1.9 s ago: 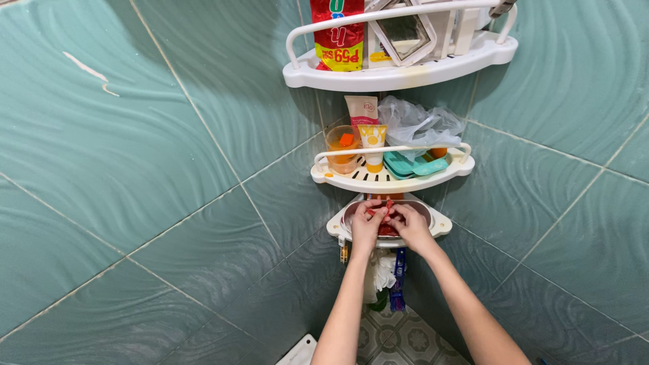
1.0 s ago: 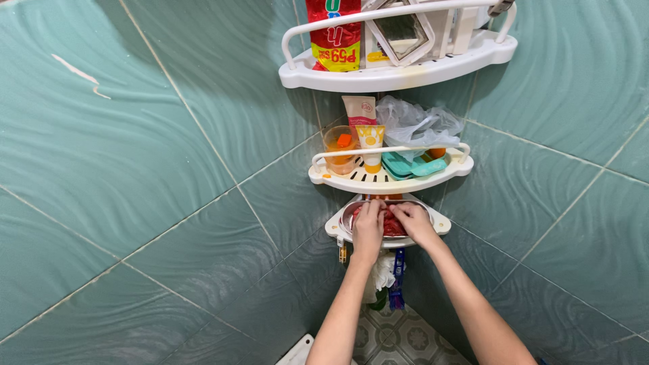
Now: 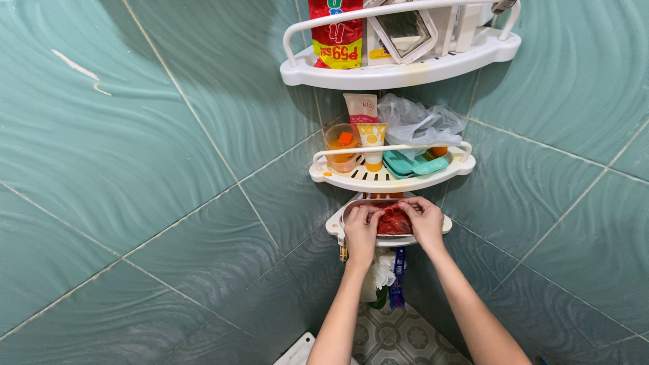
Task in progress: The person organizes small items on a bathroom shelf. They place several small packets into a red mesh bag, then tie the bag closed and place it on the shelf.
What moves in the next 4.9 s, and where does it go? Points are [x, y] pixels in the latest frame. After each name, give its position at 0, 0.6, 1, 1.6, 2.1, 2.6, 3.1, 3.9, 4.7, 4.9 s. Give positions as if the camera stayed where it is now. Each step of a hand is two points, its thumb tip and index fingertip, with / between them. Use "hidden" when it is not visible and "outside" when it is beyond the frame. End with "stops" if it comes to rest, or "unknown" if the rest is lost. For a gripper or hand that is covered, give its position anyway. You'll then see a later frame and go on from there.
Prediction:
left hand: [379, 212]/[376, 210] [369, 227]/[365, 227] [365, 235]/[362, 237] [361, 233]/[358, 234] [367, 233]/[371, 212] [373, 222]/[380, 213] [380, 225]/[384, 205] [372, 217]/[369, 223] [382, 215]/[378, 211] [382, 216]/[369, 209]
right hand: [402, 204]/[401, 202] [411, 200]/[411, 201] [419, 199]/[414, 198] [421, 199]/[416, 197] [398, 231]/[387, 207] [395, 223]/[396, 209] [400, 221]/[401, 205] [408, 197]/[407, 201] [391, 222]/[393, 204] [393, 222]/[392, 208]

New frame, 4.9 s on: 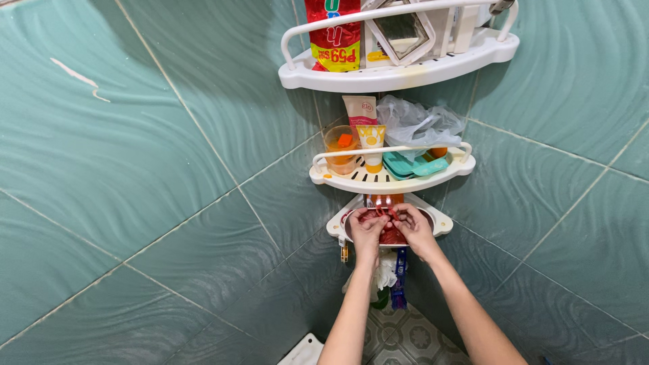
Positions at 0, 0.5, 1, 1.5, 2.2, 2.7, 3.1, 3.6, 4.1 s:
left hand: [383, 219]/[370, 212] [387, 214]/[387, 212] [386, 223]/[387, 221] [390, 225]/[388, 219] [386, 218]/[381, 214] [382, 217]/[376, 218] [372, 227]/[364, 234] [366, 228]/[358, 231] [370, 209]/[374, 207]
right hand: [394, 224]/[393, 210] [396, 227]/[391, 208] [394, 221]/[401, 202] [396, 223]/[393, 209] [395, 218]/[388, 209] [406, 214]/[403, 211] [417, 219]/[415, 218] [420, 216]/[418, 215] [412, 207]/[412, 204]

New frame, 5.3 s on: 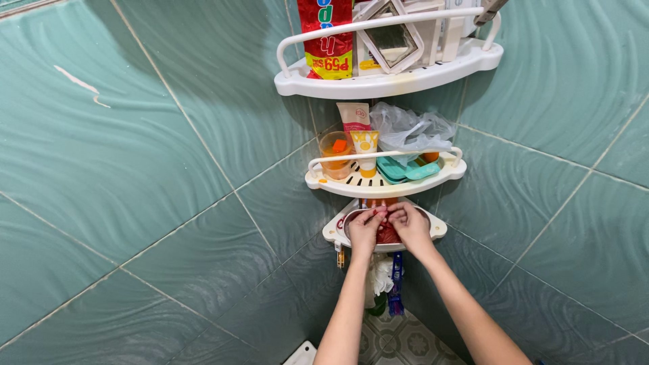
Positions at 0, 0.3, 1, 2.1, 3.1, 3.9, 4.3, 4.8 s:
left hand: [382, 214]/[383, 209] [382, 213]/[381, 205] [380, 221]/[381, 218] [381, 215]/[377, 214] [378, 215]/[380, 214] [363, 222]/[365, 225] [359, 223]/[360, 226] [365, 215]/[367, 217]
right hand: [393, 220]/[392, 210] [388, 223]/[389, 218] [391, 220]/[390, 217] [389, 215]/[388, 212] [393, 212]/[391, 210] [403, 212]/[404, 216] [405, 213]/[407, 217] [401, 208]/[399, 208]

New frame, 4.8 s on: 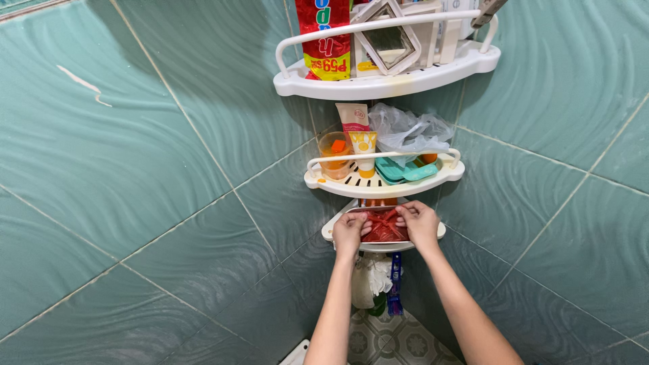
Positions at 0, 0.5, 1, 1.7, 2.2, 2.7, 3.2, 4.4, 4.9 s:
left hand: [363, 214]/[365, 216] [376, 208]/[371, 206] [383, 211]/[383, 206] [380, 217]/[382, 213] [377, 215]/[375, 211] [380, 221]/[380, 214] [378, 217]/[374, 212] [370, 223]/[364, 234] [368, 225]/[363, 234]
right hand: [399, 207]/[397, 207] [392, 205]/[391, 203] [384, 210]/[385, 203] [387, 217]/[387, 216] [389, 216]/[388, 215] [389, 212]/[389, 214] [386, 212]/[384, 211] [396, 212]/[399, 213] [398, 211]/[402, 213]

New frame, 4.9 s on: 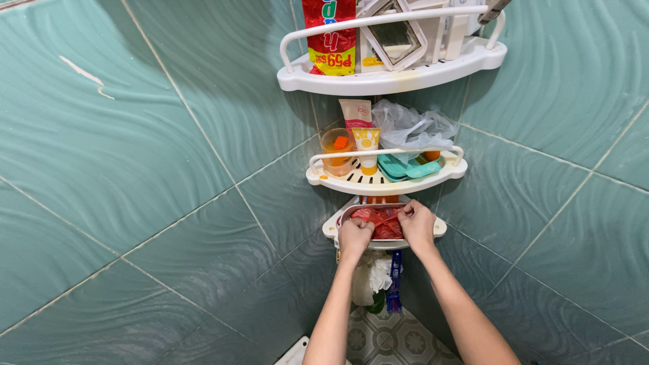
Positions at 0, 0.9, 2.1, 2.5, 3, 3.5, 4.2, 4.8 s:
left hand: [370, 224]/[365, 233] [387, 216]/[386, 208] [377, 216]/[366, 199] [378, 222]/[373, 201] [382, 219]/[379, 213] [381, 215]/[376, 213] [380, 213]/[378, 217] [373, 222]/[373, 228]
right hand: [400, 211]/[404, 212] [400, 207]/[402, 205] [386, 221]/[384, 216] [386, 222]/[384, 218] [388, 220]/[387, 218] [387, 214]/[386, 211] [394, 209]/[393, 210] [394, 209]/[396, 211]

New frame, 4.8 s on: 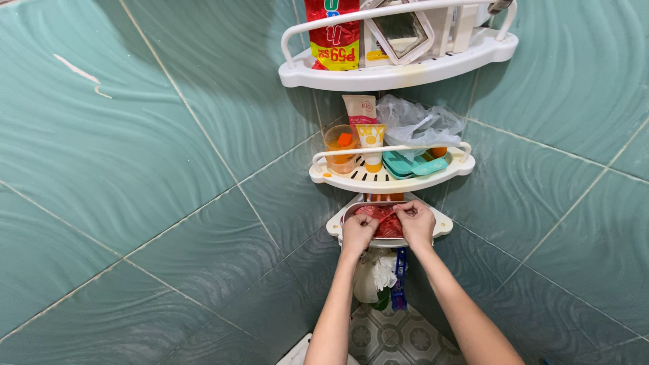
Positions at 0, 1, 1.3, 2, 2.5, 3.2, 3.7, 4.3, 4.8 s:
left hand: [375, 220]/[375, 227] [368, 208]/[369, 211] [373, 203]/[378, 202] [384, 206]/[387, 205] [376, 206]/[371, 195] [378, 216]/[369, 194] [382, 218]/[382, 209] [384, 211]/[379, 210] [383, 213]/[378, 213]
right hand: [396, 207]/[399, 210] [400, 205]/[402, 205] [398, 205]/[401, 204] [402, 205]/[399, 191] [387, 216]/[384, 212] [384, 218]/[384, 216] [385, 219]/[385, 217] [391, 207]/[387, 207] [393, 207]/[394, 207]

